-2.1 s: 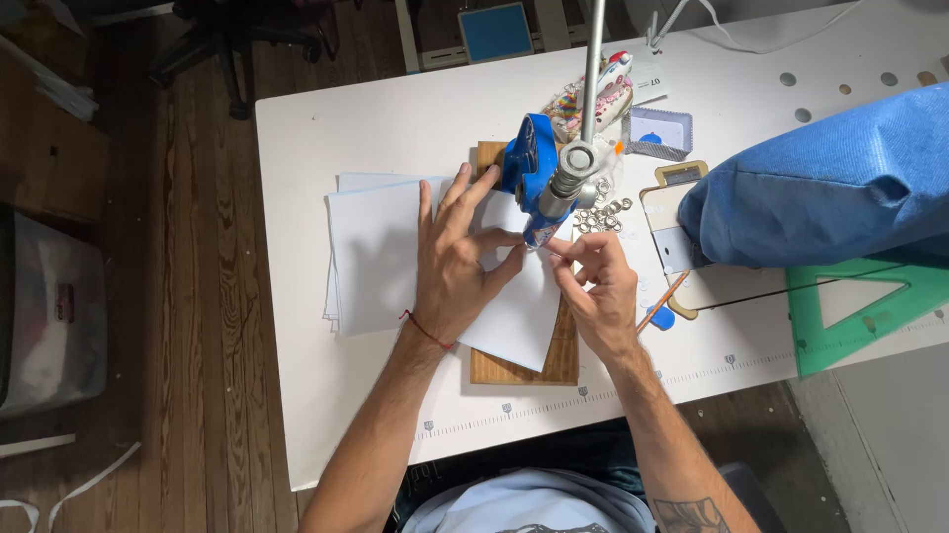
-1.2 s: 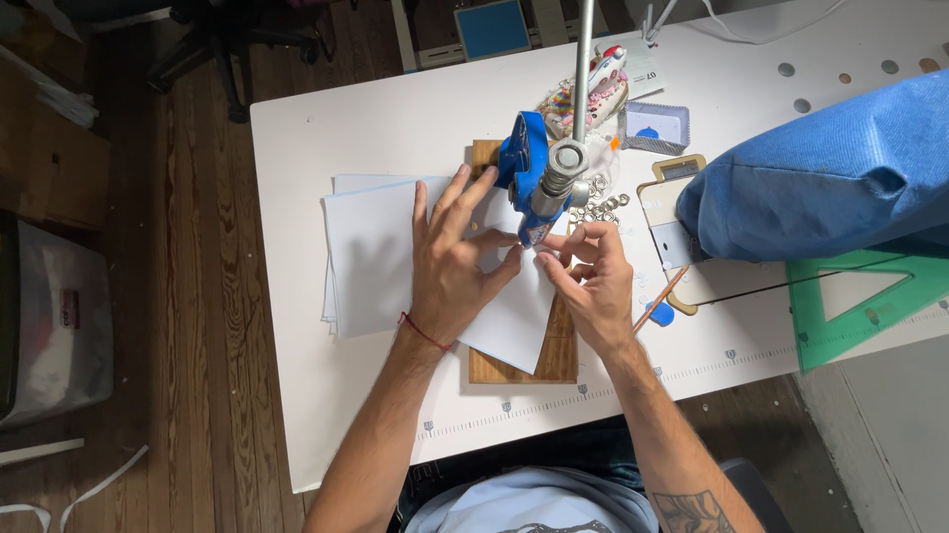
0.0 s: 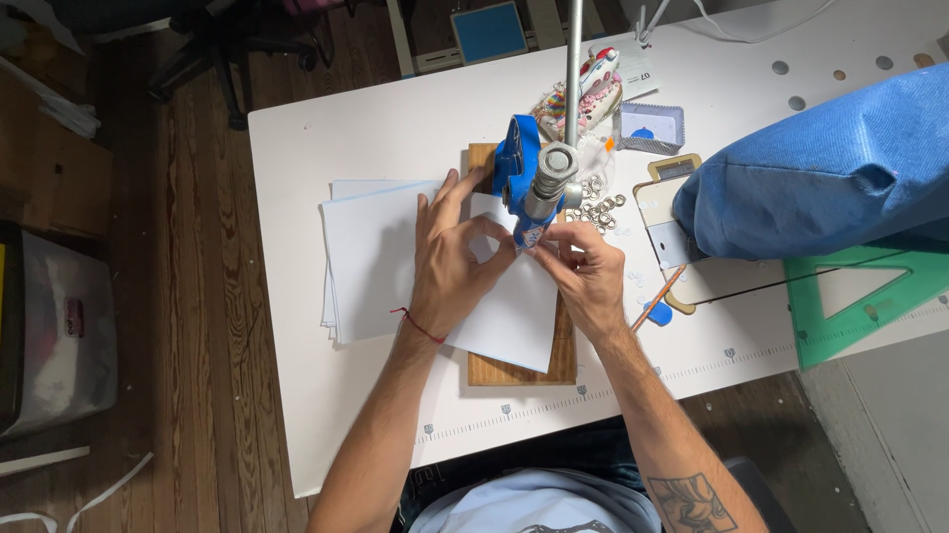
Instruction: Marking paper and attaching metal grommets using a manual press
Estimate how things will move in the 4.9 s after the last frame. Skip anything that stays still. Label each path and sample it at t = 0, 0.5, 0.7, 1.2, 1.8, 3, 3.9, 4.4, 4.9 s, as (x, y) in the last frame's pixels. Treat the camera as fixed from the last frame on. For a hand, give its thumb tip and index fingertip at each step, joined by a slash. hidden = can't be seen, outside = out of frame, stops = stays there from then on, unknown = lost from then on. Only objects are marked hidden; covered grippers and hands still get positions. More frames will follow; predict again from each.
white paper sheet with punched holes: (512, 303) (511, 304) (512, 304) (511, 306) (510, 306) (509, 297) (499, 296) (478, 243) (491, 276)
blue grommet press on wooden base: (525, 185) (525, 185) (525, 185) (525, 185) (525, 185) hidden (460, 187) (571, 206) (507, 172)

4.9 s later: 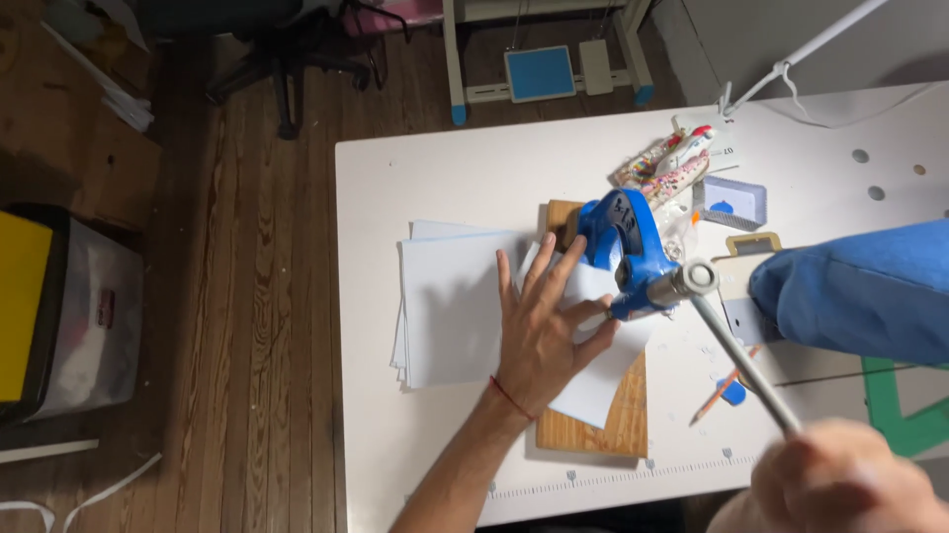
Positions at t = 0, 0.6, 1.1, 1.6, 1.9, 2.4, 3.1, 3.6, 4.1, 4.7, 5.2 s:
white paper sheet with punched holes: (593, 352) (591, 362) (570, 367) (606, 471) (592, 459) (598, 458) (602, 433) stops
blue grommet press on wooden base: (629, 255) (621, 261) (621, 261) (611, 273) (598, 269) (575, 272) stops
silver metal grommet: hidden hidden (590, 324) (613, 421) (603, 405) (602, 403) (602, 388) stops
left hand: (618, 317)/(611, 305) (604, 328)/(597, 286) (583, 327)/(563, 268) (543, 268)/(545, 232) (540, 219)/(554, 191) (517, 242)/(522, 210) (557, 354)/(524, 331) (555, 403)/(539, 371) stops
right hand: (903, 506)/(865, 527) (739, 174)/(722, 117) (589, 361)/(632, 307) (627, 426)/(624, 408) (613, 412)/(608, 385) (613, 408)/(604, 383) (643, 347)/(645, 318) (647, 293)/(644, 270) (639, 273)/(639, 267) (659, 266)/(663, 272) (665, 359)/(668, 352)

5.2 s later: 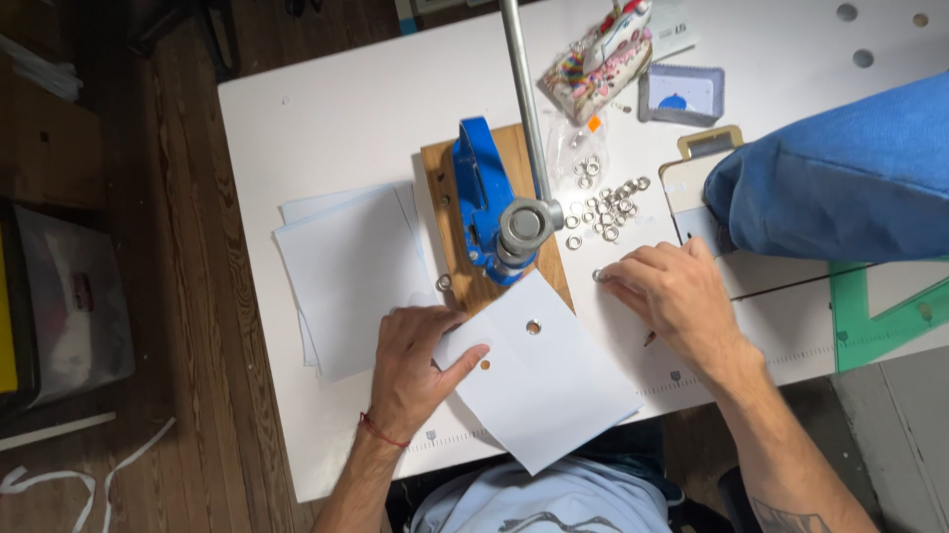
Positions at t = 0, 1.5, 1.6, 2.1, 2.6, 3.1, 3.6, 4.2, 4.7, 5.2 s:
thin metal washer: (599, 275) (616, 297) stops
thin metal washer: hidden hidden hidden hidden hidden hidden (633, 261) (635, 302) stops
right hand: (605, 282)/(608, 274) (615, 313)/(623, 292) (616, 316)/(622, 292) (597, 216)/(593, 208) (585, 212)/(589, 200) (580, 221)/(585, 211) (632, 267)/(633, 262) (648, 231)/(639, 221) (636, 184)/(629, 185) (637, 185)/(627, 174)

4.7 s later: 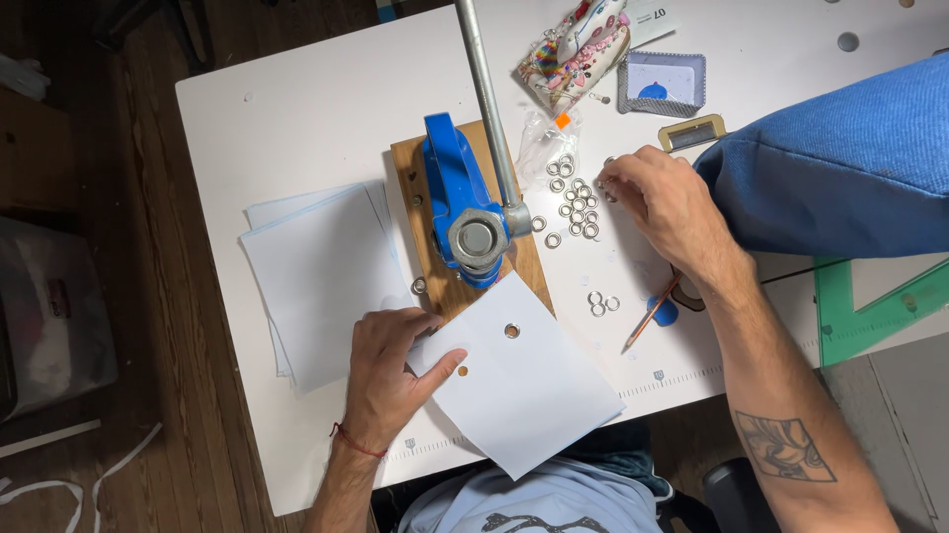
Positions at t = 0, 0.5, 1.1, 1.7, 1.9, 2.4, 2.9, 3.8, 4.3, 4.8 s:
right hand: (611, 182)/(605, 182) (613, 182)/(603, 171) (604, 185)/(605, 178) (617, 173)/(591, 160) (567, 197)/(560, 188) (574, 130)/(586, 117) (572, 125)/(588, 118) (604, 172)/(589, 173) (587, 217)/(586, 200) (600, 202)/(607, 187)

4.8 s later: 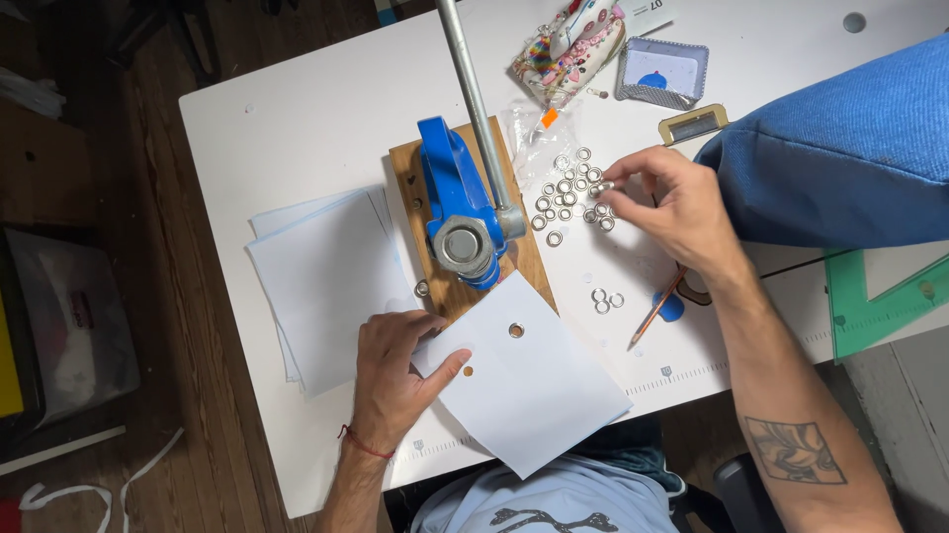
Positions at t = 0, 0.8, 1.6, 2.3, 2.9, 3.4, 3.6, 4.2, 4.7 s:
stack of white paper sheets: (329, 287) (329, 287) (329, 287) (268, 253) stops
thin metal washer: hidden (593, 251) (611, 288) stops
left hand: (467, 353)/(441, 328) (466, 356)/(440, 329) (457, 349)/(426, 317) (360, 310)/(313, 249) (470, 355)/(438, 320) (470, 358)/(436, 329) (470, 360)/(433, 332) stops
right hand: (600, 197)/(606, 182) (588, 295)/(596, 265) (554, 381)/(545, 350) (526, 395)/(515, 364) (604, 231)/(606, 207) (612, 206)/(597, 197) (614, 199)/(596, 183) (611, 205)/(584, 180) (605, 209)/(579, 190)

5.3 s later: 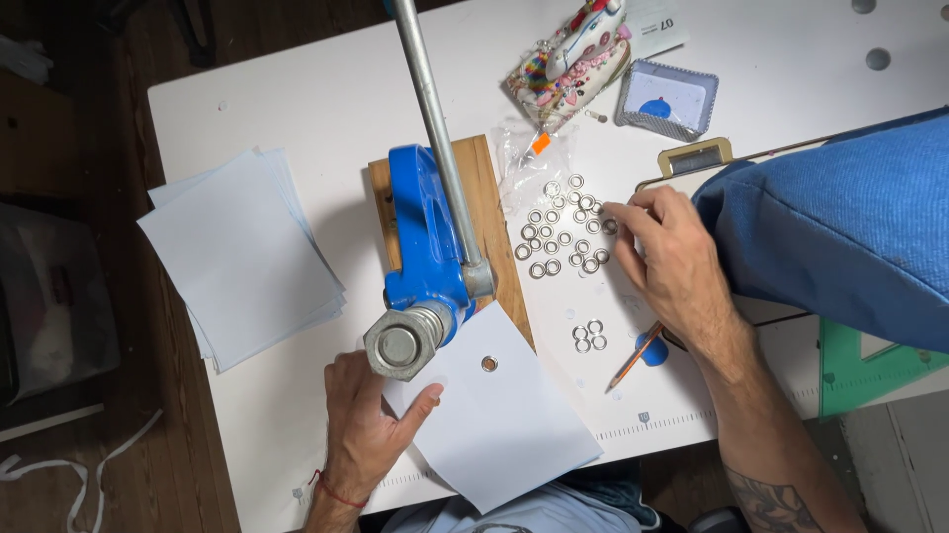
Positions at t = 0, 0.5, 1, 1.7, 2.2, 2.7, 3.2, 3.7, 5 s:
white paper sheet with punched holes: (491, 406) (487, 411) (477, 418) (468, 423) (466, 429) (463, 428) (451, 441) (450, 434) (403, 531)
small bunch of metal grommets: (587, 258) (587, 258) (587, 258) (587, 258) (538, 263) (542, 314) stops
silver metal grommet: (488, 364) (485, 364) (482, 367) (478, 371) (477, 377) (476, 380) (462, 394) (467, 384) (436, 478)
left hand: (441, 388)/(401, 356) (436, 388)/(405, 349) (435, 388)/(398, 344) (432, 388)/(411, 341) (432, 387)/(409, 342) (419, 379)/(410, 343) (376, 401)/(390, 387) (391, 408)/(384, 374) outside
right hand: (621, 231)/(607, 207) (652, 263)/(636, 220) (607, 364)/(605, 340) (559, 321)/(546, 303) (536, 270)/(536, 266) (581, 311)/(568, 303) (573, 371)/(575, 365) (548, 317)/(554, 320) (509, 486)/(534, 462)

